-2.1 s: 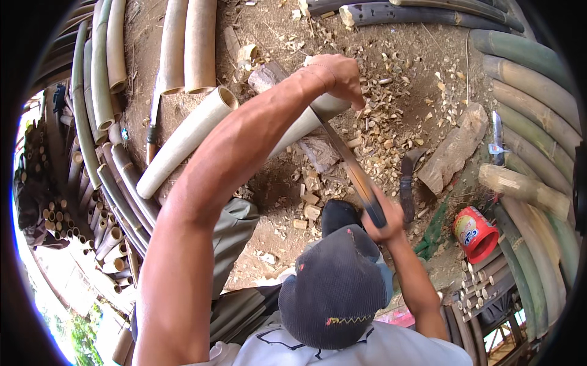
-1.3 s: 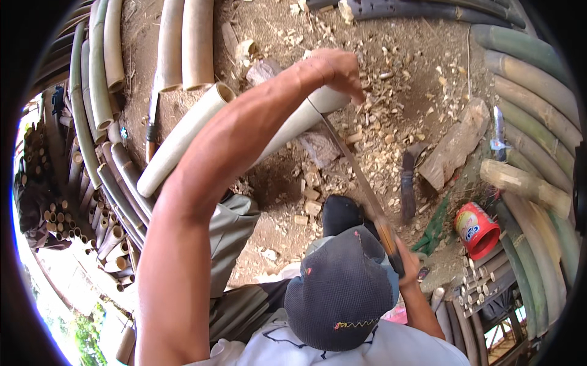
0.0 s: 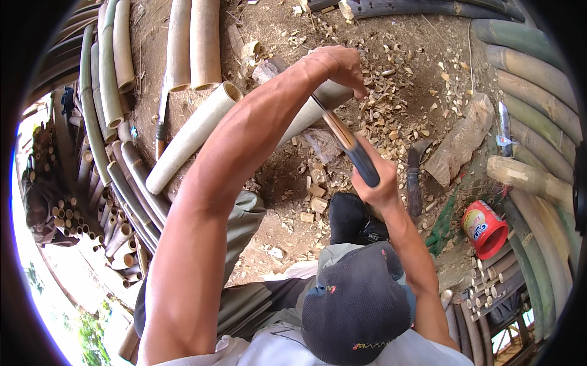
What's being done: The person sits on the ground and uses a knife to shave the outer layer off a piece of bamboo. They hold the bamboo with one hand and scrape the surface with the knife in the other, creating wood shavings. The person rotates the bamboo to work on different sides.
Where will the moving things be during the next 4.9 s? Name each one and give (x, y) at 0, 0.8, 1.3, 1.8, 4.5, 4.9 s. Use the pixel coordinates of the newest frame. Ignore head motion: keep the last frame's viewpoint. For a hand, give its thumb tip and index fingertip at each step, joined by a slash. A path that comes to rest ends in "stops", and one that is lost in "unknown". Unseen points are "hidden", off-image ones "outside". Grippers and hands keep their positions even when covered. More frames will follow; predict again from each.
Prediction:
hand saw with wooden handle: (328, 117) (359, 159) (351, 144) (462, 167) (461, 142) (461, 142)
long pale bamboo tube: (286, 134) (283, 137) (256, 148) stops
short bamboo end piece: (334, 93) (329, 91) (333, 74) (334, 116) hidden hidden
long knife with dark handle: (162, 112) (162, 112) (162, 112) (162, 112) (149, 110) (179, 208)
left hand: (360, 97)/(343, 87) (356, 95)/(339, 87) (365, 70)/(344, 62) (379, 72)/(332, 75) (160, 139)/(158, 141) (223, 196)/(227, 186)
right hand: (358, 168)/(360, 134) (393, 229)/(399, 201) (375, 190)/(379, 162) (430, 224)/(447, 213) (371, 204)/(379, 180) (221, 206)/(240, 175)

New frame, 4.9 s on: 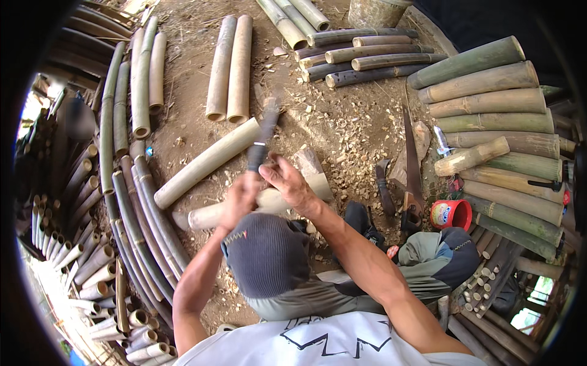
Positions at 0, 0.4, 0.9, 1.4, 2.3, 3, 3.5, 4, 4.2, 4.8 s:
long pale bamboo tube: (264, 201) (258, 203) (263, 216) (266, 219) (268, 221) (265, 220) stops
long knife with dark handle: (265, 133) (368, 148) (319, 161) (314, 160) (305, 147) (319, 167) (319, 162) (309, 145) (317, 161) (312, 138)
left hand: (254, 182)/(253, 182) (287, 213)/(282, 184) (292, 221)/(288, 195) (291, 221)/(287, 197) (291, 219)/(287, 191) (283, 225)/(286, 194) (278, 214)/(277, 190) (280, 217)/(277, 189) (281, 215)/(277, 189) (280, 222)/(278, 190)
right hand: (264, 171)/(269, 167) (362, 188)/(370, 180) (343, 203)/(348, 191) (337, 197)/(344, 188) (335, 197)/(341, 186) (344, 201)/(350, 194) (340, 197)/(345, 189) (335, 194)/(342, 188) (340, 200)/(346, 193) (335, 192)/(341, 182)

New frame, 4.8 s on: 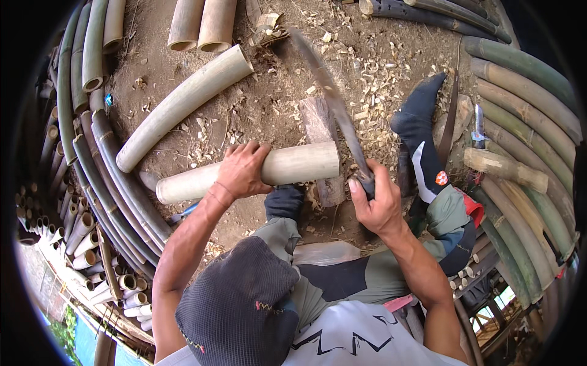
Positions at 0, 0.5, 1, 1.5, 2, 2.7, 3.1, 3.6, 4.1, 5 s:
long knife with dark handle: (338, 110) (334, 143) (332, 127) (342, 136) (341, 138) (340, 138) (337, 132) (341, 137) (342, 136) (351, 111)

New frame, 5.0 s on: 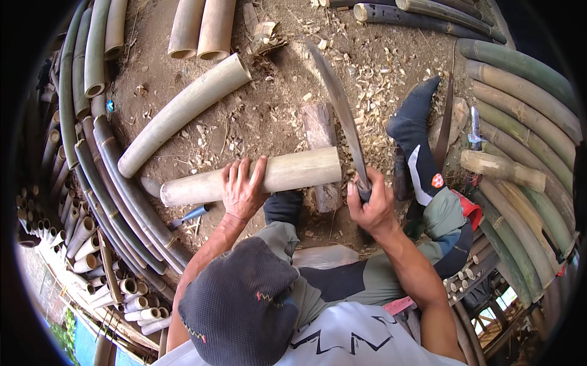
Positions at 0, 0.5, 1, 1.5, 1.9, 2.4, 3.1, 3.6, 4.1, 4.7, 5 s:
long pale bamboo tube: (251, 178) (252, 179) (251, 182) (253, 185) (253, 183) (166, 147) (254, 168) (252, 171) stops
long knife with dark handle: (345, 117) (351, 126) (338, 144) (340, 121) (340, 139) (378, 140) (345, 146) (341, 126) (358, 114) (339, 123) (340, 143)
left hand: (267, 188)/(262, 158) (268, 195)/(263, 159) (269, 189)/(264, 156) (269, 188)/(264, 160) (269, 190)/(263, 164) (151, 142)/(146, 121) (255, 184)/(230, 148) (273, 188)/(273, 155) stops
right hand: (345, 183)/(357, 171) (348, 185)/(359, 171) (350, 183)/(360, 177) (350, 181)/(361, 173) (348, 183)/(358, 176) (370, 183)/(376, 182) (359, 188)/(368, 175) (352, 180)/(362, 166) (353, 181)/(363, 168) (354, 179)/(363, 167) (350, 182)/(360, 177)

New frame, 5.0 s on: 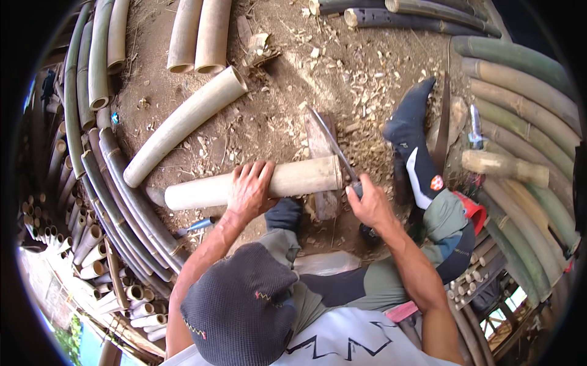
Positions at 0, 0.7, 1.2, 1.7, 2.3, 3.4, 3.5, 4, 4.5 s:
long knife with dark handle: (336, 148) (338, 148) (342, 124) (340, 158) (333, 130) (336, 142) (335, 124) (346, 152) (337, 156)
left hand: (272, 197)/(270, 163) (263, 189)/(268, 155) (263, 193)/(268, 160) (265, 191)/(269, 158) (267, 192)/(268, 163) stops
right hand: (348, 187)/(358, 181) (347, 179)/(356, 169) (348, 188)/(359, 179) (349, 186)/(359, 176) (348, 189)/(357, 177) (348, 186)/(358, 175) (347, 187)/(359, 175) (351, 189)/(362, 178) (351, 187)/(360, 183)

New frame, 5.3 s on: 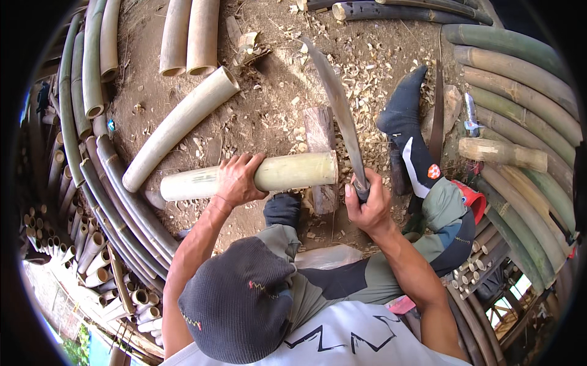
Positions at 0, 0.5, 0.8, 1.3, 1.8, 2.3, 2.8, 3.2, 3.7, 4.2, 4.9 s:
long knife with dark handle: (342, 114) (332, 142) (333, 137) (329, 121) (331, 145) (335, 140) (342, 111) (360, 104) (335, 148) (337, 147) (334, 140)

